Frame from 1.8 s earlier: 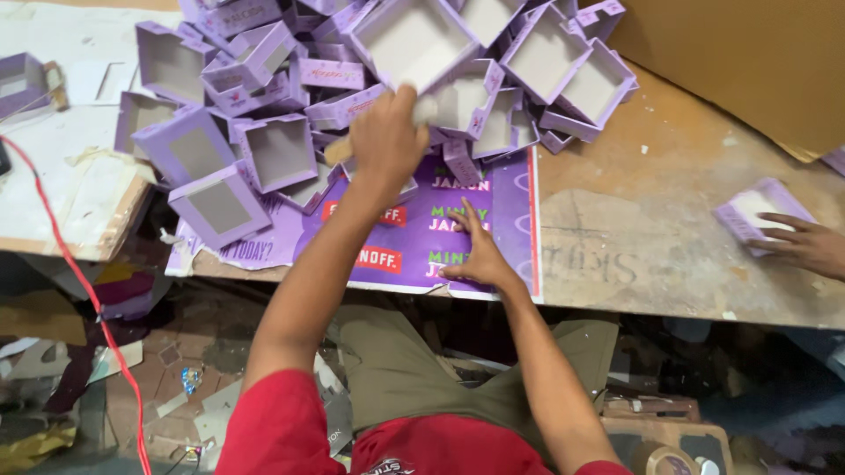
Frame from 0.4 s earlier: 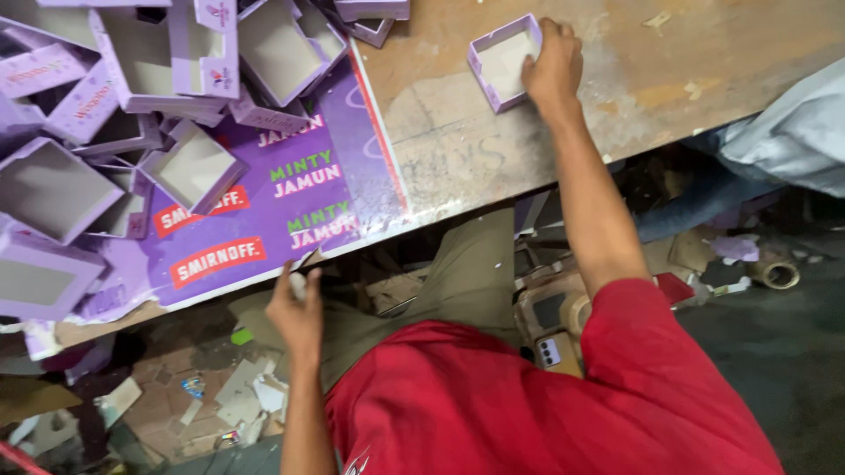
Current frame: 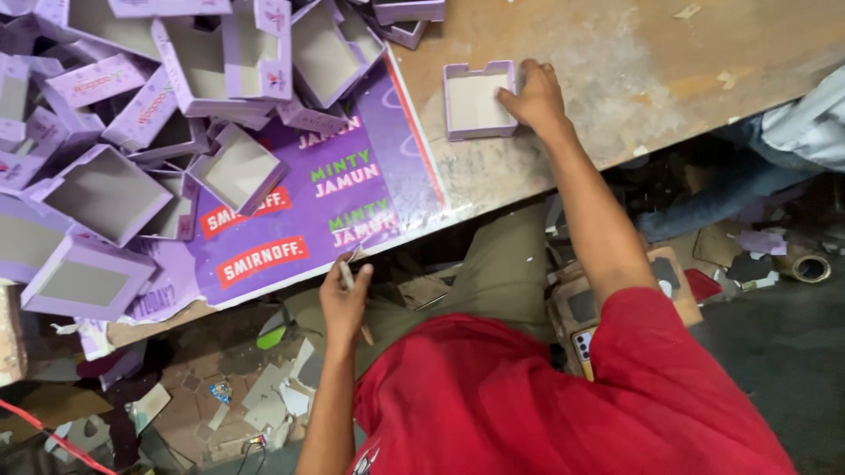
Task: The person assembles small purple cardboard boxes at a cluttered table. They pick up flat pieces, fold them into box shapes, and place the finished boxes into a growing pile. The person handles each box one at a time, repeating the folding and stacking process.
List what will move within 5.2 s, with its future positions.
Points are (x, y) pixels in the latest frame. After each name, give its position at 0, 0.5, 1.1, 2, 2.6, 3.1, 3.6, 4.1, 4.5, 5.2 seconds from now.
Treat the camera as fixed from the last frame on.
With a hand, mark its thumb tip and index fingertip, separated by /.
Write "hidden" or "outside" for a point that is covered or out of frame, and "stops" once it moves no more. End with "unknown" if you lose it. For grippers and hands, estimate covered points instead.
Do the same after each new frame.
small purple notched cardboard box: (479, 100) (373, 160) (290, 171) (249, 197) (241, 202) (250, 214) (245, 215) (252, 215) (252, 197) (242, 201)
small pale creasing tool: (347, 277) (347, 258) hidden hidden hidden (331, 225) (332, 206) (254, 230) (264, 199) (313, 217)
left hand: (367, 272)/(353, 258) (353, 266)/(340, 244) (336, 195)/(329, 170) (304, 213)/(297, 202) (298, 218)/(289, 196) (332, 226)/(327, 208) (331, 223)/(328, 208) (256, 241)/(240, 219) (267, 206)/(253, 189) (314, 228)/(303, 208)
right hand: (507, 91)/(528, 68) (441, 164)/(443, 126) (378, 186)/(364, 164) (336, 213)/(324, 184) (333, 214)/(319, 185) (333, 216)/(320, 185) (332, 211)/(320, 177) (335, 239)/(341, 152) (334, 228)/(337, 154) (325, 227)/(330, 157)

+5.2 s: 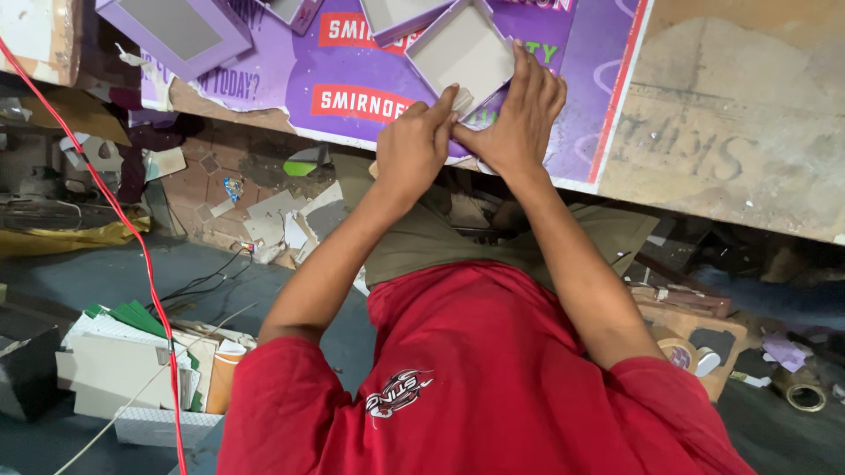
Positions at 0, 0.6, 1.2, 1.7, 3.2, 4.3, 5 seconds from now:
small purple notched cardboard box: (461, 57) (465, 56) (458, 49) (472, 89) (468, 78) (465, 111) (445, 102)
small pale creasing tool: (457, 103) (409, 57) (453, 271) (453, 232) (416, 3) (429, 116) (422, 42)
left hand: (450, 117)/(453, 86) (409, 77)/(410, 43) (464, 288)/(455, 277) (461, 246)/(452, 225) (434, 10)/(415, 11) (449, 124)/(427, 61) (421, 61)/(404, 16)
right hand: (450, 118)/(521, 42) (452, 120)/(509, 54) (451, 121)/(467, 93) (518, 108)/(502, 112) (497, 125)/(484, 114) (494, 117)/(486, 110) (470, 122)/(458, 109)

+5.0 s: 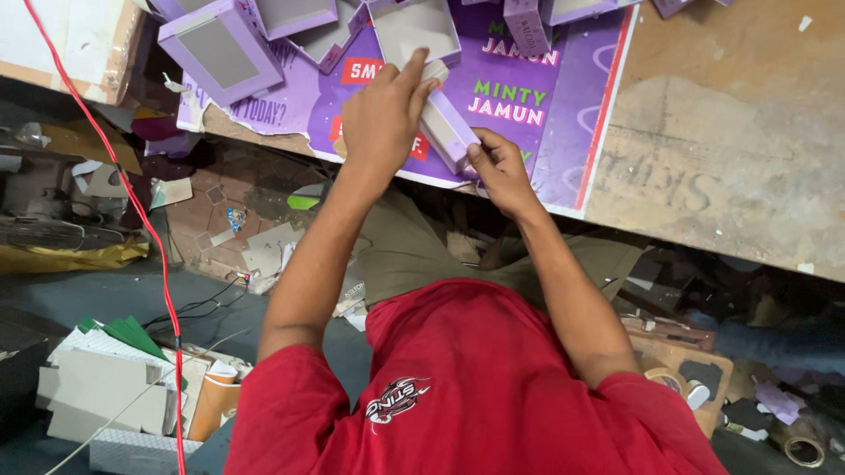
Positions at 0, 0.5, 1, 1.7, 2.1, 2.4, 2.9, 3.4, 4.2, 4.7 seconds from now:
small purple notched cardboard box: (448, 129) (443, 120) (478, 92) (470, 100) (470, 100) (470, 100) (470, 100) (470, 100) (470, 100) (471, 90)
small pale creasing tool: (430, 75) (453, 114) (372, 117) (377, 96) (374, 99) (374, 95) (376, 104) (377, 97) stops
left hand: (429, 90)/(417, 54) (444, 123)/(454, 93) (381, 117)/(372, 99) (377, 118)/(362, 87) (377, 117)/(359, 88) (376, 118)/(357, 88) (377, 123)/(359, 93) (381, 119)/(360, 90) stops
right hand: (469, 147)/(458, 137) (469, 146)/(461, 136) (472, 158)/(471, 127) (477, 304)/(470, 294) (478, 307)/(471, 296) (473, 302)/(473, 298) (474, 276)/(475, 272) (473, 272)/(473, 267) (478, 221)/(493, 202) (467, 159)/(492, 94)

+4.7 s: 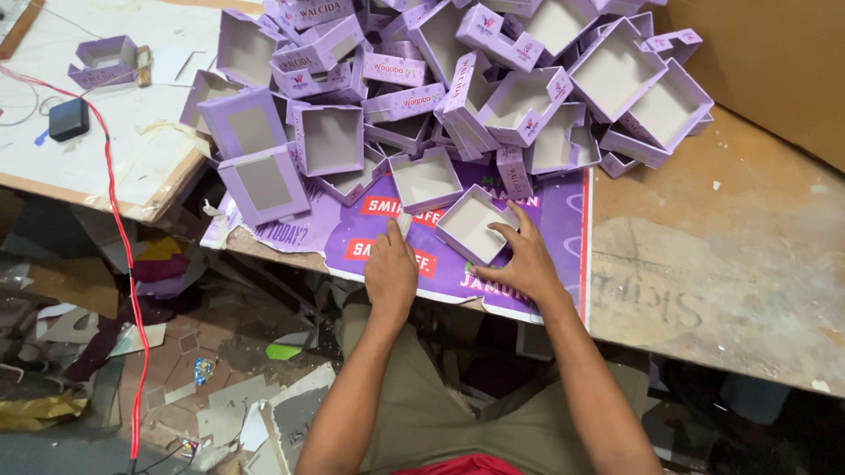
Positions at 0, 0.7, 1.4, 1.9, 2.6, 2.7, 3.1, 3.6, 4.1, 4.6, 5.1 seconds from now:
small pale creasing tool: (401, 227) (406, 228) (407, 230) (406, 230) (409, 231) (409, 228) (432, 235) (466, 244) (390, 227) (391, 226) (394, 222)
left hand: (406, 243)/(388, 223) (410, 243)/(392, 224) (418, 241)/(393, 226) (414, 240)/(393, 223) (416, 243)/(396, 226) (417, 241)/(397, 224) (432, 247)/(425, 222) (465, 258)/(467, 231) (385, 244)/(378, 219) stops
right hand: (474, 277)/(491, 231) (480, 283)/(495, 237) (481, 286)/(494, 238) (476, 285)/(489, 237) (483, 284)/(495, 229) (481, 282)/(497, 225) (480, 279)/(499, 223) (481, 282)/(496, 218) (488, 263)/(498, 233) (479, 272)/(494, 236) (478, 273)/(491, 233)

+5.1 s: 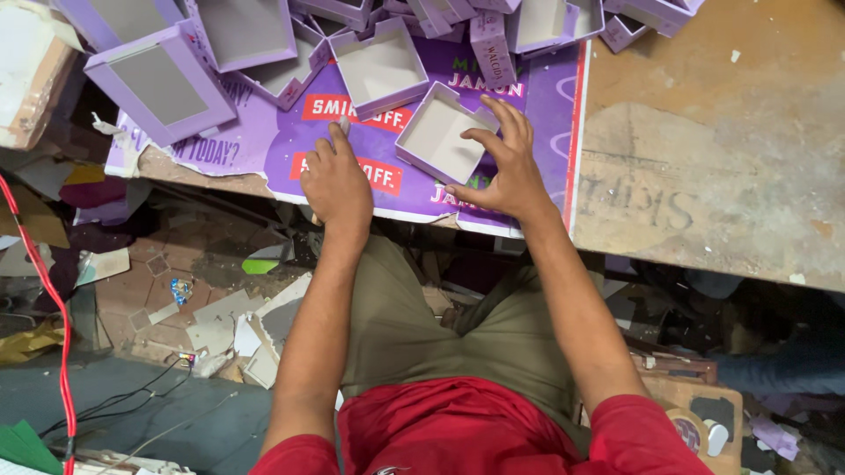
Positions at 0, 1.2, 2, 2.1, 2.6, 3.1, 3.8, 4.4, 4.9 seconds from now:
small purple notched cardboard box: (446, 136) (448, 142) (451, 138) (454, 134) (415, 136) (432, 127) (458, 116) (441, 146) (447, 159)
small pale creasing tool: (342, 128) (342, 132) (344, 137) (352, 136) (386, 146) (419, 155) (364, 142) (365, 132) (467, 166)
left hand: (340, 158)/(328, 125) (342, 158)/(328, 129) (348, 151)/(332, 132) (357, 153)/(343, 133) (400, 161)/(395, 134) (413, 176)/(418, 144) (365, 160)/(352, 134) (370, 147)/(358, 114) (457, 178)/(464, 146)
right hand: (450, 190)/(466, 138) (452, 194)/(468, 142) (455, 198)/(470, 145) (454, 198)/(472, 142) (439, 203)/(454, 155) (448, 175)/(451, 141) (446, 167)/(467, 144) (464, 171)/(452, 172) (481, 183)/(459, 178)

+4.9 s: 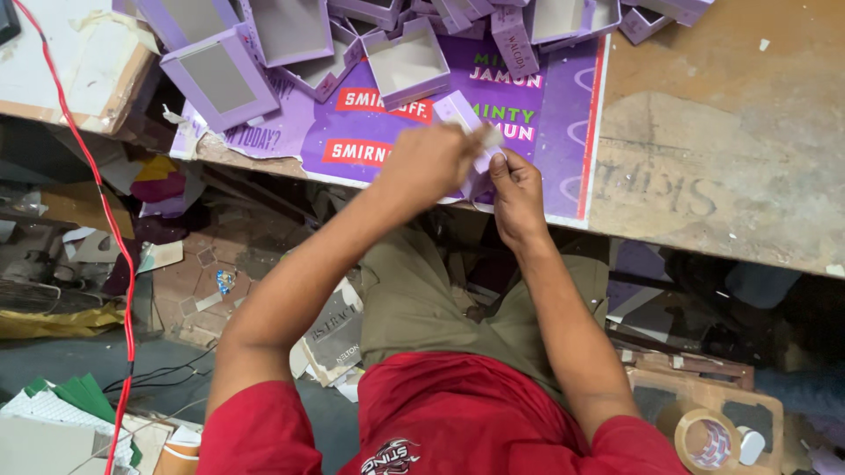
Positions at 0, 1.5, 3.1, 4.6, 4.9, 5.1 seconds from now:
small purple notched cardboard box: (467, 135) (449, 140) (480, 125) hidden outside hidden
small pale creasing tool: (485, 139) (402, 120) (441, 214) (449, 228) (445, 232) (442, 238)
left hand: (474, 149)/(483, 120) (401, 127)/(401, 105) (444, 225)/(431, 194) (446, 237)/(435, 239) (444, 241)/(433, 242) (444, 245)/(431, 248)
right hand: (498, 156)/(479, 154) (451, 204)/(456, 142) (463, 171)/(497, 150) unknown

